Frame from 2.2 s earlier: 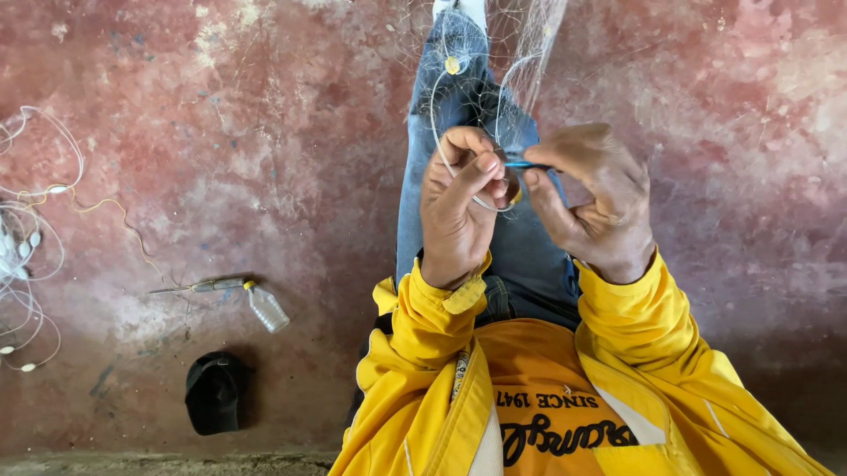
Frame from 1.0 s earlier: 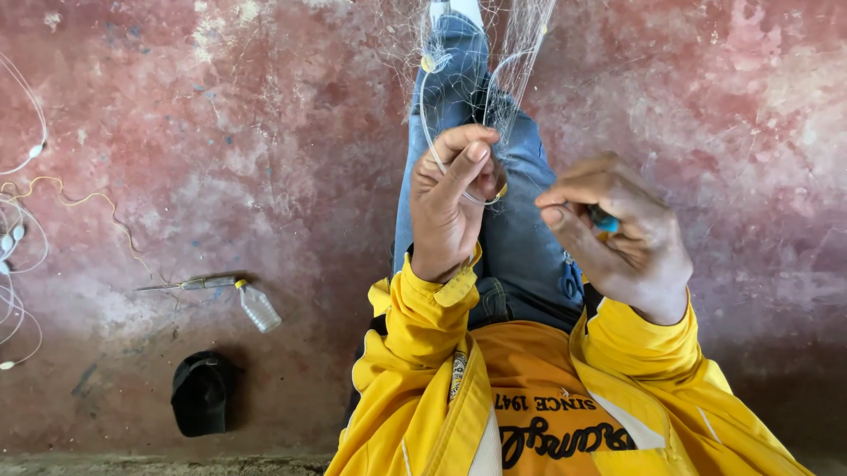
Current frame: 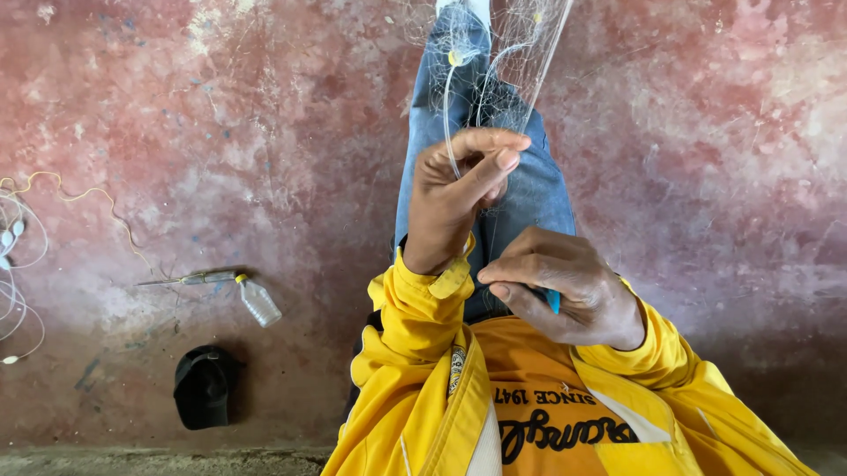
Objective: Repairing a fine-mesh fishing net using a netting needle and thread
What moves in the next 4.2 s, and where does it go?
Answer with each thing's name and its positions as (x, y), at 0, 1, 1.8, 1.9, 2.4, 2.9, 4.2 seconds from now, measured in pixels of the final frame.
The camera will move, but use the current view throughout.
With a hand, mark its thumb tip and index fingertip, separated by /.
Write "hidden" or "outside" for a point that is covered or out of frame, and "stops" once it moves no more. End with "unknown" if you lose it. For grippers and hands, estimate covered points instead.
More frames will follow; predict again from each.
blue netting needle: (551, 297) (542, 288) (548, 274) (546, 274) (557, 264) (587, 251) (543, 151)
fine-mesh fishing net with yellow floats: (500, 86) (489, 89) (506, 89) (510, 89) (489, 92) (481, 97) (523, 83)
left hand: (512, 156)/(518, 136) (465, 140)/(480, 127) (476, 145)/(506, 117) (498, 158)/(520, 128) (452, 165)/(466, 166) (444, 170)/(455, 171) (491, 160)/(484, 180)
right hand: (496, 279)/(480, 277) (492, 272)/(472, 262) (497, 259)/(481, 249) (498, 257)/(479, 247) (510, 246)/(494, 241) (539, 236)/(527, 225) (534, 142)/(539, 113)

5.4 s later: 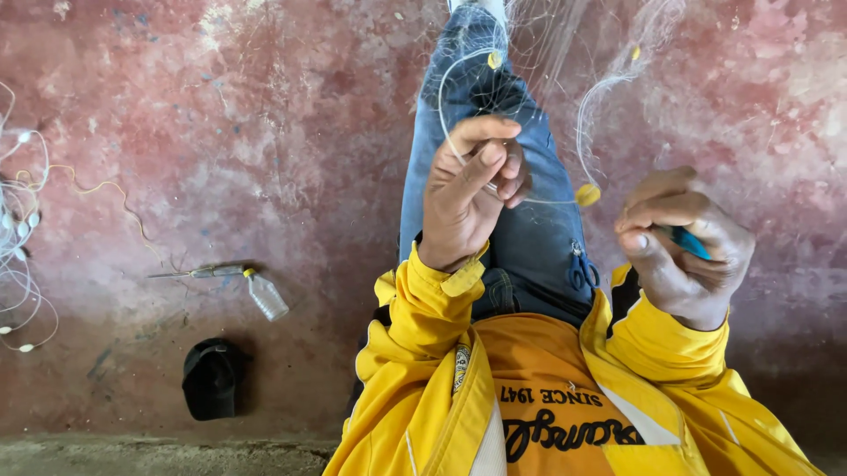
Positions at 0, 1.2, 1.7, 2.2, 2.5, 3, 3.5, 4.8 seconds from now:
blue netting needle: (686, 239) (611, 253) (564, 145) (541, 144) (532, 148) (505, 165) (587, 202) (714, 254)
fine-mesh fishing net with yellow floats: (536, 82) (538, 78) (526, 76) (502, 84) (499, 84) (499, 77) (487, 83) (501, 77)
left hand: (494, 150)/(509, 134) (497, 163)/(479, 176) (490, 132)/(466, 170) (486, 139)/(467, 174) (483, 144)/(464, 178) (489, 143)/(474, 176) (474, 141)/(457, 176) (485, 132)/(467, 162)
right hand: (626, 227)/(631, 227) (634, 272)/(565, 233) (558, 124)/(572, 98) (542, 116)/(552, 94) (531, 133)/(540, 101) (500, 161)/(488, 129) (597, 185)/(577, 197) (741, 272)/(724, 260)

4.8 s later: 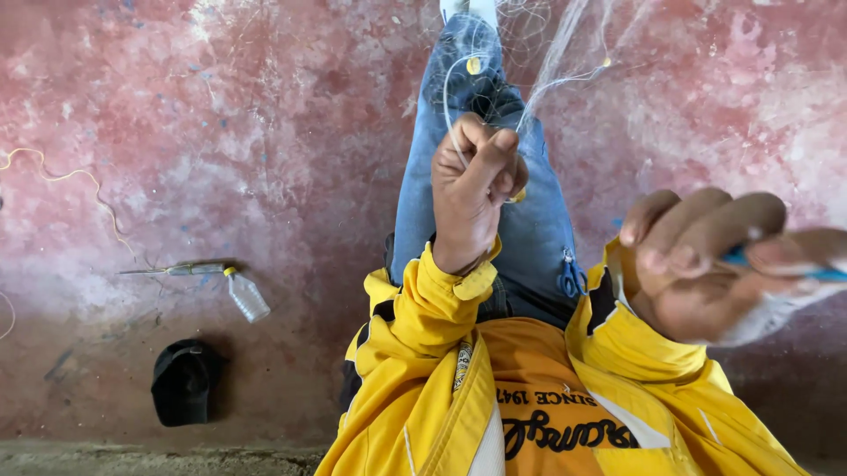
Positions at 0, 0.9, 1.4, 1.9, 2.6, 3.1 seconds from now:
blue netting needle: (741, 259) (573, 246) (557, 290) (635, 274) (546, 182) (538, 175)
left hand: (507, 133)/(486, 163) (506, 137)/(521, 130) (517, 142)/(518, 126) (525, 157)/(518, 157) (503, 155)/(491, 176) (501, 160)/(501, 178)
right hand: (766, 278)/(754, 265) (534, 242)/(527, 239) (514, 279)/(498, 272) (588, 286)/(570, 247) (552, 194)/(542, 179) (537, 171)/(537, 155)

